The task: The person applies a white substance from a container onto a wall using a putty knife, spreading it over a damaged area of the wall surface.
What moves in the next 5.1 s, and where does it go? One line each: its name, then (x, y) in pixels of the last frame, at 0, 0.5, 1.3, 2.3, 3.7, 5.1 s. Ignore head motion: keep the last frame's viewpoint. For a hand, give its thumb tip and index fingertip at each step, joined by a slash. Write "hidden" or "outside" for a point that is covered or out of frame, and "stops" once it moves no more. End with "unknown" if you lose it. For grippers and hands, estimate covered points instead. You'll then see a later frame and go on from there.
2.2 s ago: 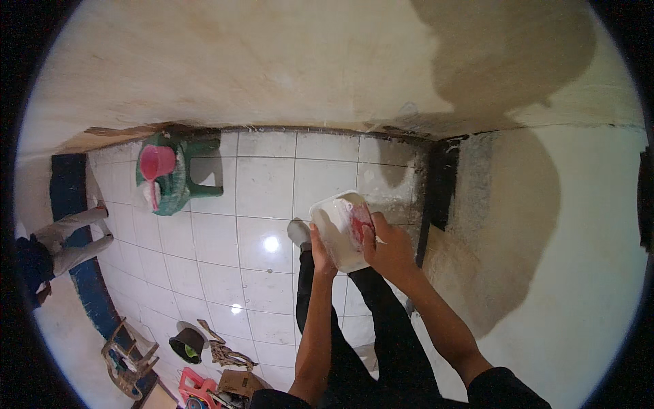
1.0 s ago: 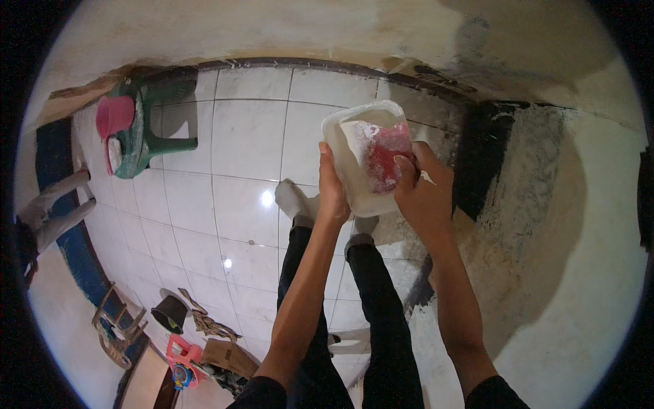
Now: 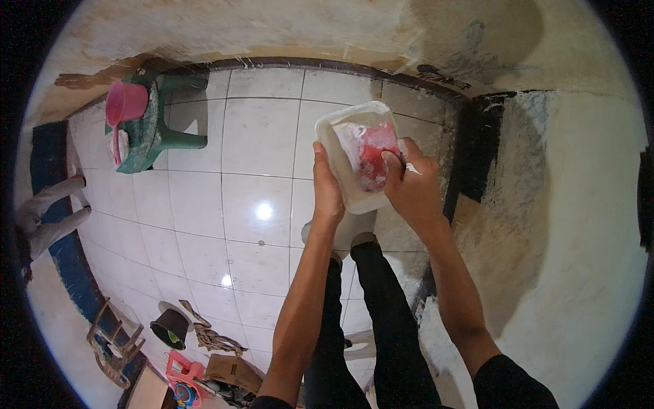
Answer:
white plastic container: (355, 157) (343, 146) (331, 180) (352, 206) hidden (358, 204)
red putty knife: (373, 153) (381, 147) (403, 78) (408, 49) (422, 49) (423, 42)
left hand: (315, 144)/(341, 135) (303, 135)/(328, 124) (284, 181)/(301, 164) (312, 212)/(326, 198) unknown
right hand: (384, 154)/(392, 153) (402, 148)/(399, 143) (419, 83)/(409, 75) (417, 44)/(412, 44) (431, 45)/(416, 38) (417, 47)/(414, 37)

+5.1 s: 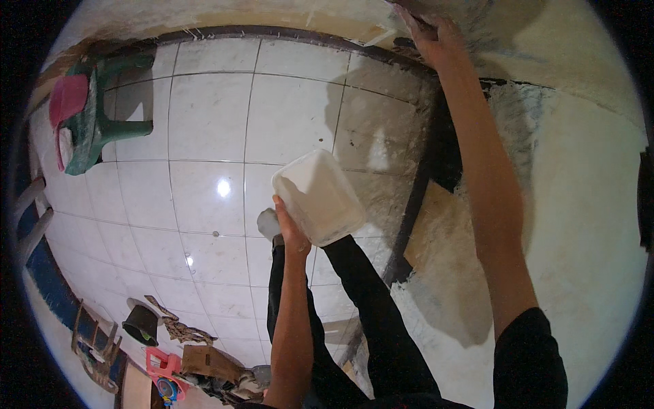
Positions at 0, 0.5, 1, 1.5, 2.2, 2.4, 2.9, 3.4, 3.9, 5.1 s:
white plastic container: (319, 197) (320, 197) (320, 197) (321, 197) (333, 188) (340, 177) (365, 183) (409, 164) (432, 145) (362, 154)
red putty knife: (411, 12) (413, 4) (435, 43) (412, 43) (415, 105) (392, 185) (392, 181) (426, 173) (474, 168) (454, 64)
right hand: (403, 17)/(401, 6) (403, 6)/outside (452, 31)/(443, 23) (434, 38)/(427, 26) (449, 127)/(443, 103) (418, 189)/(418, 177) (413, 185)/(416, 178) (446, 174)/(447, 166) (483, 175)/(478, 163) (462, 71)/(460, 60)

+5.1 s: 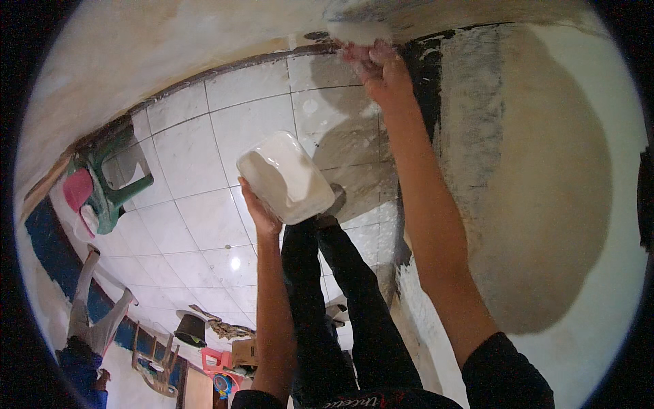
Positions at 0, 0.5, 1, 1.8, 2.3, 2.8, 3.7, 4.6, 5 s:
white plastic container: (285, 178) (335, 192) (306, 182) (305, 182) (305, 180) (302, 181) (304, 185) (316, 180) (313, 180)
red putty knife: (362, 43) (379, 19) (354, 35) (395, 18) (358, 33) (385, 38) (378, 21) (382, 18) outside
left hand: (239, 180)/(258, 161) (287, 194)/(308, 175) (261, 191)/(279, 171) (263, 188)/(282, 169) (262, 186)/(280, 167) (259, 187)/(277, 168) (266, 186)/(284, 168) (274, 180)/(292, 162) unknown
right hand: (371, 48)/(371, 34) (391, 24)/(387, 13) (359, 31)/(363, 28) (424, 5)/outside (371, 36)/(372, 19) (408, 58)/(406, 35) (402, 17)/(393, 12) (399, 34)/(397, 16) (455, 5)/outside

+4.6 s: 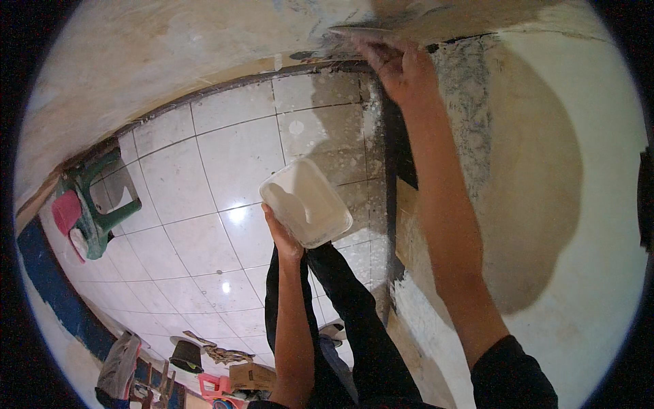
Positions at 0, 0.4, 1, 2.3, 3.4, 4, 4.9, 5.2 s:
white plastic container: (307, 202) (304, 202) (299, 202) (295, 201) (297, 199) (287, 208) stops
red putty knife: (366, 36) (430, 13) (403, 18) (484, 13) (561, 35) (377, 53) (340, 51) (340, 34)
right hand: (383, 50)/(381, 32) (441, 19)/(427, 0) (431, 11)/(417, 8) (551, 36)/(521, 12) (607, 95)/(571, 43) (378, 49)/(379, 44) (369, 40)/(365, 36) (354, 33)/(354, 24)

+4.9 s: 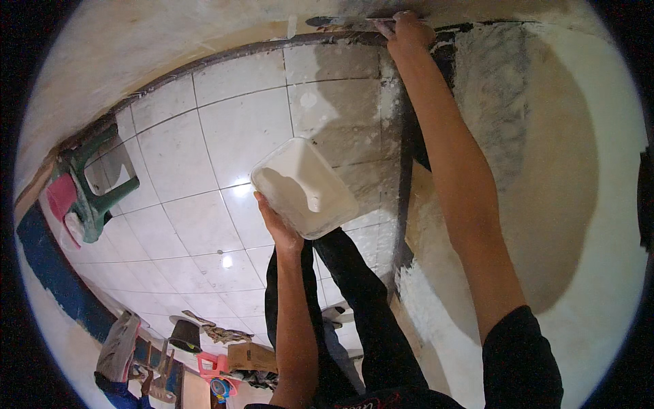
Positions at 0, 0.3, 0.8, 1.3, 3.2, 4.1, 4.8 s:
white plastic container: (305, 188) (307, 185) (297, 187) (288, 189) (228, 255) (243, 258) (226, 278)
red putty knife: (373, 20) outside (388, 40) outside (441, 48) hidden outside
right hand: (407, 12)/(402, 8) outside (415, 62)/(406, 37) outside (437, 62)/(436, 48) unknown

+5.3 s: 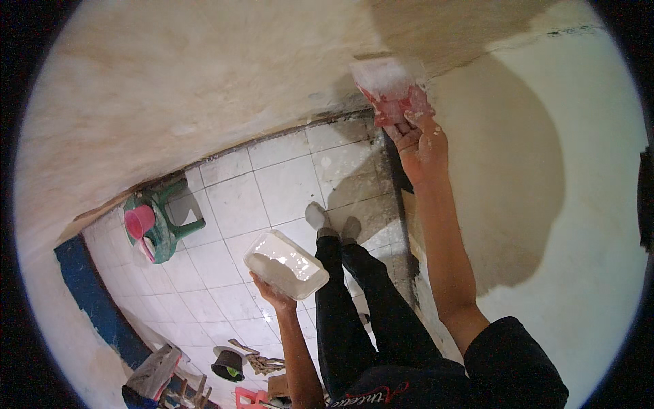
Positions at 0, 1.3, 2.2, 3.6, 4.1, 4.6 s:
white plastic container: (286, 265) (211, 317) (155, 306) (134, 250) (120, 249) (109, 271)
red putty knife: (392, 92) (563, 42) (446, 78) hidden hidden (418, 271)
left hand: (251, 276)/(260, 257) (188, 334)/(191, 307) (131, 313)/(136, 282) (112, 261)/(123, 231) (99, 259)/(110, 230) (85, 277)/(94, 253)
right hand: (417, 99)/(402, 99) (582, 51)/(563, 25) (470, 40)/(446, 43) unknown

